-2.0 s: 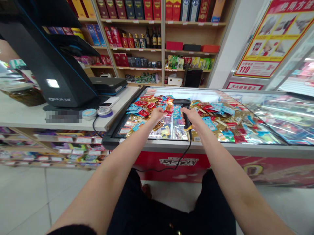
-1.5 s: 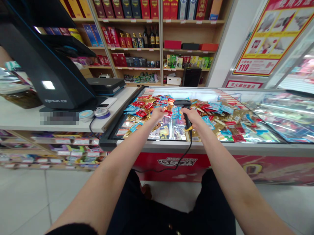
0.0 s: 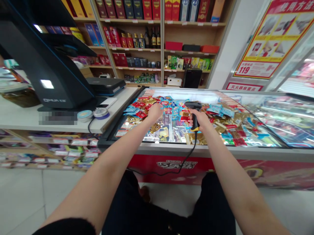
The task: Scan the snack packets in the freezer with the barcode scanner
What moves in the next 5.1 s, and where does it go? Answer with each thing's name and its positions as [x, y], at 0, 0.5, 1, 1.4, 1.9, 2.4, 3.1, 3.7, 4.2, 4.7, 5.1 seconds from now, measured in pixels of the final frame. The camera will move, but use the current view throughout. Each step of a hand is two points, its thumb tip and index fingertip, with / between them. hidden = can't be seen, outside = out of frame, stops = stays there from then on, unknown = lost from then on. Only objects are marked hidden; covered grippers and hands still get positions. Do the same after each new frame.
black barcode scanner: [194, 112] [184, 116] [181, 114] [180, 113] [180, 113] [182, 112] [184, 111] [188, 110] [216, 107] [203, 111] [190, 113]
red snack packet: hidden [140, 107] [155, 112] [162, 107] [164, 106] [165, 105] [167, 104] [168, 105] [195, 110] [189, 113] hidden
left hand: [161, 110]/[163, 108] [146, 116]/[145, 114] [156, 109]/[156, 110] [162, 113]/[162, 109] [163, 113]/[163, 110] [164, 112]/[164, 109] [167, 111]/[165, 108] [169, 111]/[169, 108] [196, 112]/[196, 112] [184, 113]/[186, 113] [158, 113]/[159, 111]
right hand: [189, 110]/[192, 113] [178, 114]/[182, 116] [175, 113]/[179, 115] [173, 113]/[178, 115] [175, 114]/[178, 115] [177, 112]/[180, 115] [178, 110]/[182, 113] [183, 109]/[185, 112] [210, 104]/[213, 107] [197, 109]/[201, 112] [185, 112]/[188, 114]

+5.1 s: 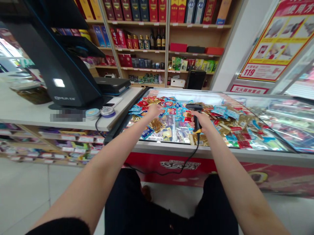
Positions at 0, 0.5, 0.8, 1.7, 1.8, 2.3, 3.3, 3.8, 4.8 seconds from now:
black barcode scanner: [195, 114] [187, 116] [186, 116] [178, 116] [178, 116] [178, 115] [221, 111] [215, 114] [183, 118]
gold snack packet: [156, 124] [157, 123] [161, 120] [162, 109] [162, 108] [164, 106] [203, 109] [202, 115] [202, 115]
left hand: [162, 113]/[163, 111] [155, 129]/[159, 123] [159, 119]/[158, 116] [161, 107]/[160, 104] [163, 107]/[160, 105] [163, 104]/[160, 103] [200, 110]/[201, 106] [194, 116]/[196, 113] [149, 134]/[148, 121]
right hand: [190, 112]/[193, 114] [182, 114]/[186, 117] [180, 115]/[185, 118] [175, 124]/[176, 121] [175, 123]/[176, 119] [176, 123]/[177, 121] [213, 111]/[217, 113] [208, 114]/[212, 116] [176, 119]/[181, 120]

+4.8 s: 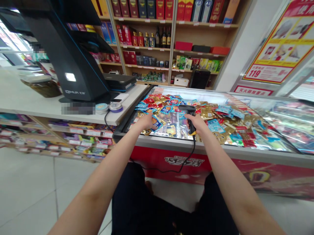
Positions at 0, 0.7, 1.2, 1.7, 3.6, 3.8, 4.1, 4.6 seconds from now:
black barcode scanner: [189, 115] [194, 114] [193, 115] [193, 113] [224, 111] [211, 111] [191, 113] [185, 115]
blue snack packet: [154, 123] [168, 109] [172, 110] hidden [214, 109] hidden hidden hidden
gold snack packet: hidden hidden hidden hidden [158, 113] [158, 113] [158, 114] [164, 108]
left hand: [155, 130]/[154, 117] [166, 112]/[167, 109] [172, 116]/[167, 109] unknown
right hand: [183, 115]/[188, 116] [188, 114]/[192, 116] [186, 114]/[191, 116] [186, 116]/[191, 116] [218, 109]/[222, 112] [204, 110]/[208, 113] [184, 113]/[190, 114] [180, 116]/[184, 116]

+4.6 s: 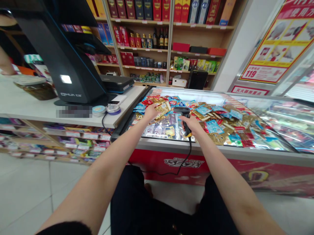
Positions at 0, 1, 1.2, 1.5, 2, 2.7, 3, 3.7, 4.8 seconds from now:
black barcode scanner: [184, 116] [188, 114] [189, 114] [203, 113] [240, 110] [207, 112] [192, 114] [187, 117] [189, 117]
gold snack packet: [162, 110] [168, 108] [169, 108] [181, 108] [218, 107] hidden hidden hidden hidden
left hand: [160, 114]/[158, 110] [165, 111]/[162, 106] [167, 111]/[164, 106] [177, 110]/[176, 108] [214, 108]/[213, 107] [168, 110]/[168, 108] [159, 116]/[160, 114] [162, 120]/[163, 117] unknown
right hand: [179, 118]/[183, 117] [183, 118]/[186, 121] [184, 118]/[188, 120] [196, 114]/[201, 116] [232, 109]/[237, 112] [200, 112]/[205, 114] [185, 115]/[191, 116] [181, 118]/[186, 119] [183, 119]/[187, 119]

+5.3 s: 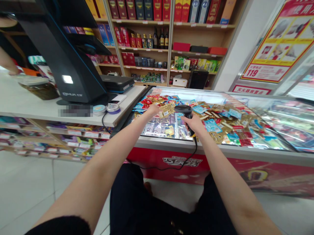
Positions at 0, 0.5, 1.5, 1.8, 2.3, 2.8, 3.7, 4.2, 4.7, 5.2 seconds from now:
black barcode scanner: [186, 114] [185, 115] [187, 114] [188, 113] [208, 112] [239, 113] [189, 114] [186, 115] [188, 115] [189, 116]
gold snack packet: [167, 110] [169, 105] [172, 103] [172, 103] [186, 103] [220, 107] hidden hidden hidden hidden
right hand: [180, 118]/[185, 118] [182, 121]/[184, 121] [184, 121]/[186, 120] [185, 120]/[187, 120] [200, 113]/[205, 114] [230, 111]/[235, 115] [182, 115]/[187, 116] [179, 117]/[184, 117] [180, 117]/[187, 118] [181, 117]/[187, 118]

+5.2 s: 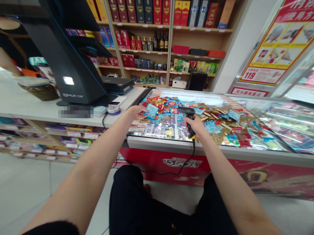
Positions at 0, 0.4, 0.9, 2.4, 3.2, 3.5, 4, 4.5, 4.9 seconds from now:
black barcode scanner: [189, 117] [188, 115] [189, 115] [237, 114] [186, 117] [178, 119] stops
blue snack packet: [152, 111] [167, 108] [174, 108] hidden [195, 111] [195, 111] hidden hidden hidden
blue snack packet: hidden hidden hidden [152, 112] [150, 114] [148, 115] [152, 111] [158, 108] [160, 108]
left hand: [152, 111]/[148, 108] [165, 111]/[161, 109] [172, 112]/[168, 111] unknown
right hand: [181, 118]/[187, 119] [181, 115]/[187, 118] [183, 116]/[187, 119] [230, 113]/[234, 117] [180, 117]/[185, 118] [172, 120]/[176, 121] [171, 122]/[176, 121] [173, 124]/[177, 122] [174, 123]/[178, 123]

